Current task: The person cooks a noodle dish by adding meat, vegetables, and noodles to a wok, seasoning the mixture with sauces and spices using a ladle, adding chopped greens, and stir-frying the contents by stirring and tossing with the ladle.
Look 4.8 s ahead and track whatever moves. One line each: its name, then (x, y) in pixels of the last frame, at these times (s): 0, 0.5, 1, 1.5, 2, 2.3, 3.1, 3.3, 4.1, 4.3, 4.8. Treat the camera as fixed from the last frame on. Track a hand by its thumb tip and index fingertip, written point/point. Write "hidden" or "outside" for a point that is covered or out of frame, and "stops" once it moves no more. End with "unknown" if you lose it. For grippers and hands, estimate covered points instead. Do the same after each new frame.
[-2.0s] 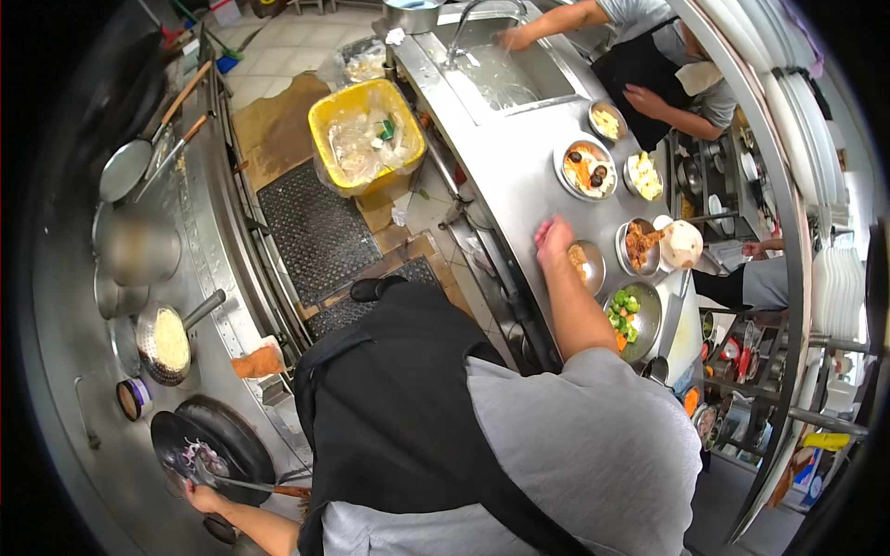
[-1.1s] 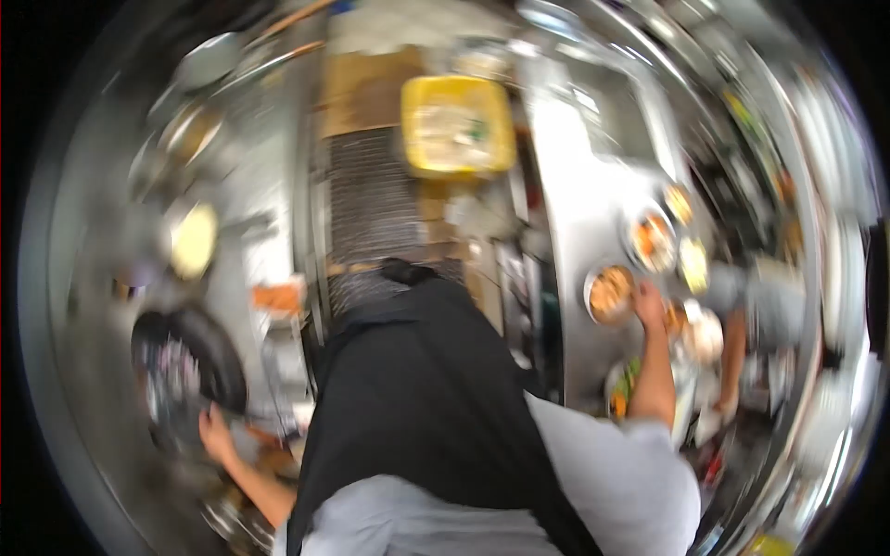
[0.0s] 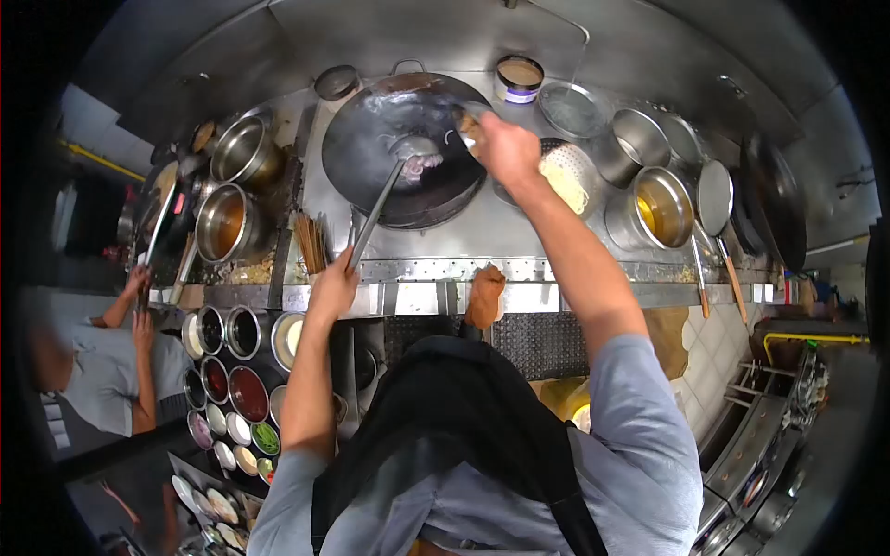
long steel ladle with wooden handle: (378, 206) (367, 234) (454, 335) (427, 339) (334, 288) (335, 242) (381, 268) (389, 314) (322, 376) (259, 430) (236, 469)
small steel meat bowl: (470, 129) (537, 104) (548, 543) (540, 549) (540, 549) (540, 549) (540, 549) (540, 549) hidden hidden hidden
wide steel vegetable bowl: outside outside outside outside (625, 372) (442, 132) (627, 210) (642, 456) hidden hidden hidden
left hand: (355, 273)/(348, 245) (356, 320)/(345, 294) (397, 298)/(393, 272) (386, 284)/(384, 276) (339, 312)/(331, 282) (340, 347)/(322, 319) (351, 318)/(337, 288) (348, 311)/(343, 284) (347, 372)/(344, 343) (314, 436)/(293, 412) (265, 445)/(261, 442)
right hand: (480, 138)/(489, 131) (572, 121)/(581, 127) (535, 548)/(532, 542) outside (629, 411)/(642, 398) (479, 151)/(482, 149) (639, 245)/(642, 246) (622, 472)/(624, 472) (570, 416)/(567, 413) (552, 359)/(554, 359) (547, 352)/(553, 351)

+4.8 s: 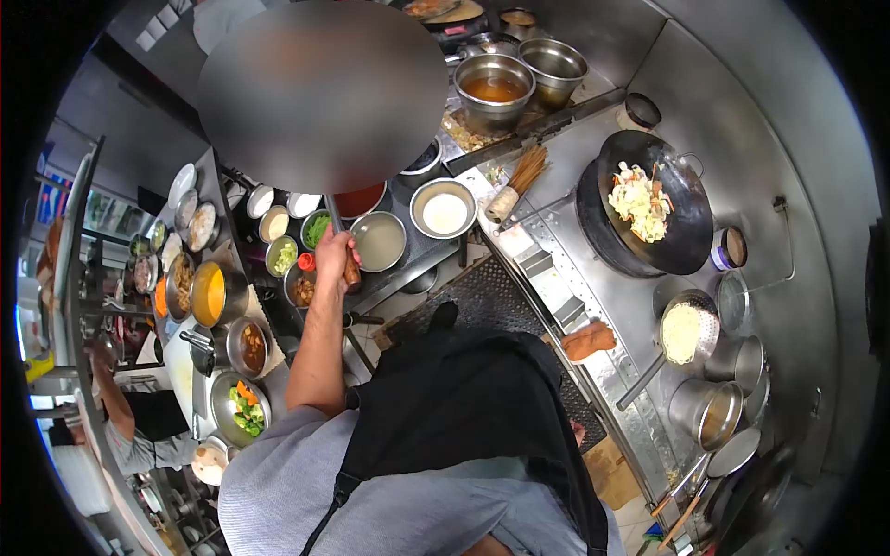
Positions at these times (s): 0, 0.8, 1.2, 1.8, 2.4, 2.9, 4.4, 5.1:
long steel ladle with wooden handle: (335, 215) (346, 201) (508, 152) (603, 190) (606, 197) (599, 164) (750, 338) (751, 337)
left hand: (349, 234)/(347, 228) (336, 222)/(343, 220) (456, 195)/(477, 186) (537, 188)/(566, 177) (538, 209)/(564, 190) (529, 170)/(549, 155) (744, 334)/(743, 333) (748, 331)/(747, 329)
right hand: (573, 418)/(574, 423) (608, 338)/(618, 329) (613, 221)/(622, 221) (608, 239)/(611, 245) (586, 267)/(589, 273) (617, 234)/(618, 243) (587, 461)/(592, 460) (582, 459)/(587, 459)

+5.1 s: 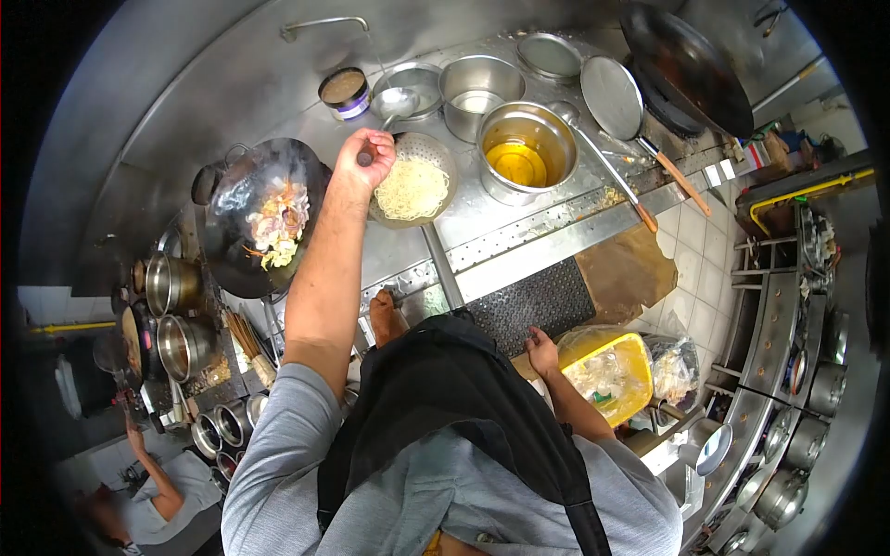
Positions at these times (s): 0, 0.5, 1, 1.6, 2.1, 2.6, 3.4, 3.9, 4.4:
long steel ladle with wooden handle: (385, 125) (384, 124) (370, 106) (366, 104) (366, 108) (340, 120) (207, 289) (233, 322) (206, 309)
perforated steel strainer with handle: (413, 181) (413, 181) (413, 181) (410, 184) (408, 184) (406, 186) (353, 171) (295, 169) (275, 182)
clump of pale noodles: (413, 189) (413, 189) (413, 189) (413, 189) (414, 195) (411, 196) (361, 177) (302, 176) (283, 183)
left hand: (375, 132)/(371, 135) (374, 131)/(371, 132) (360, 115)/(358, 115) (351, 110)/(352, 111) (352, 117)/(349, 118) (335, 130)/(331, 131) (213, 337)/(216, 324) (243, 390)/(234, 371) (229, 370)/(220, 352)
right hand: (527, 339)/(533, 328) (514, 324)/(517, 312) (466, 294)/(468, 288) (446, 288)/(444, 293) (445, 283)/(443, 289) (438, 281)/(433, 284) (369, 322)/(367, 299) (305, 301)/(305, 285) (291, 285)/(295, 267)

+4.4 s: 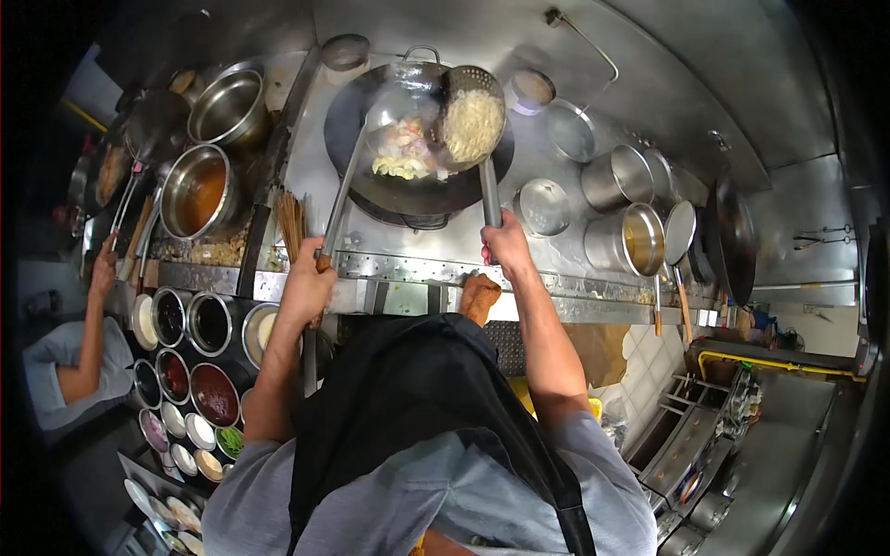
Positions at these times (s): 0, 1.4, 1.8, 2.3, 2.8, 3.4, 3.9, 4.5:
long steel ladle with wooden handle: (348, 181) (409, 278) (555, 252) (611, 183) (297, 418) (222, 441) (215, 453) (213, 475)
perforated steel strainer with handle: (469, 118) (558, 207) (555, 198) stops
clump of pale noodles: (473, 125) (413, 151) stops
left hand: (330, 271)/(322, 240) (426, 377)/(418, 356) (466, 404)/(467, 386) (324, 497)/(322, 489) (197, 483)/(191, 477) (182, 483)/(181, 480) (188, 494)/(188, 489) (171, 474)/(170, 470)
right hand: (485, 232)/(487, 216) (557, 288)/(566, 279) (546, 287)/(545, 279) (602, 226)/(598, 224) (374, 467)/(364, 448) (275, 489)/(276, 472) (261, 492)/(262, 476) (243, 491)/(245, 485)

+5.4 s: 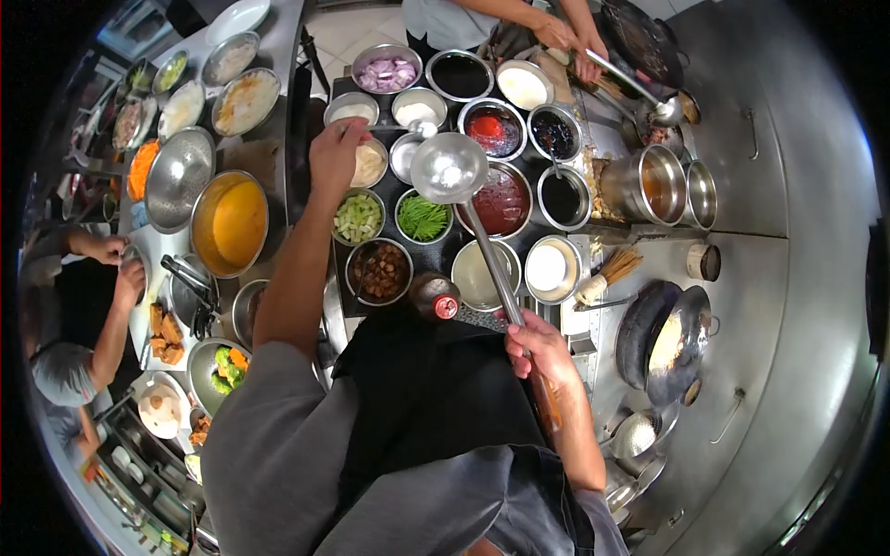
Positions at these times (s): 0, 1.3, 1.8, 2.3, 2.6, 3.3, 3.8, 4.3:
long steel ladle with wooden handle: (487, 254) (471, 270) (671, 409) (675, 413) (675, 417) (676, 409) (677, 405) (662, 420)
sauce bottle with red cap: (437, 296) (437, 296) (431, 299) (477, 331) (662, 364) (701, 346) (695, 331) (680, 356)
left hand: (354, 125)/(360, 124) (345, 187)/(345, 178) (416, 313)/(411, 271) (479, 329)/(456, 298) (641, 375)/(668, 341) (694, 343)/(705, 334) (691, 327)/(698, 319) (667, 374)/(679, 341)
right hand: (512, 326)/(499, 317) (501, 337)/(485, 327) (640, 432)/(645, 421) (649, 432)/(662, 425) (647, 438)/(654, 426) (654, 428)/(657, 416) (653, 426)/(660, 417) (645, 431)/(658, 425)

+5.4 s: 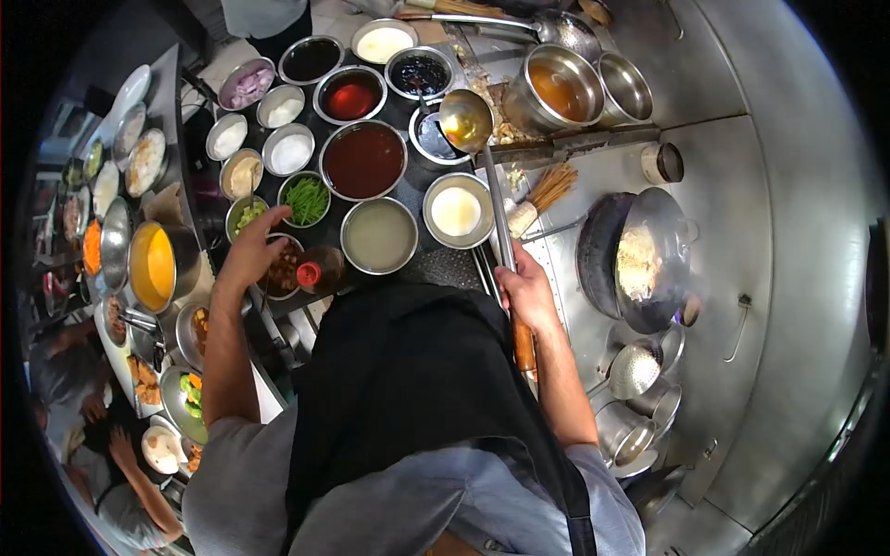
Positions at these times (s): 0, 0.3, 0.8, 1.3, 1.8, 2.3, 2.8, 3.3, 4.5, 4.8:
long steel ladle with wooden handle: (496, 208) (488, 200) (493, 192) (504, 191) (506, 185) (491, 131) (557, 184) (651, 313) (348, 181) (253, 148)
small metal sauce spoon: (424, 111) (424, 111) (424, 111) (441, 103) (404, 76) (396, 71) (426, 96) hidden hidden hidden
left hand: (283, 242)/(287, 211) (314, 192)/(323, 166) (387, 119)/(392, 110) (417, 111)/(432, 100) (390, 66)/(395, 67) (371, 67)/(379, 64) (409, 106)/(420, 94) (547, 215)/(559, 210) (313, 296)/(321, 239) (255, 209)/(260, 196)
right hand: (498, 272)/(501, 238) (488, 264)/(495, 232) (497, 269)/(498, 237) (504, 274)/(508, 238) (512, 268)/(512, 237) (494, 183)/(491, 169) (573, 264)/(555, 232) (623, 345)/(643, 334) (502, 354)/(517, 338) (481, 391)/(491, 383)

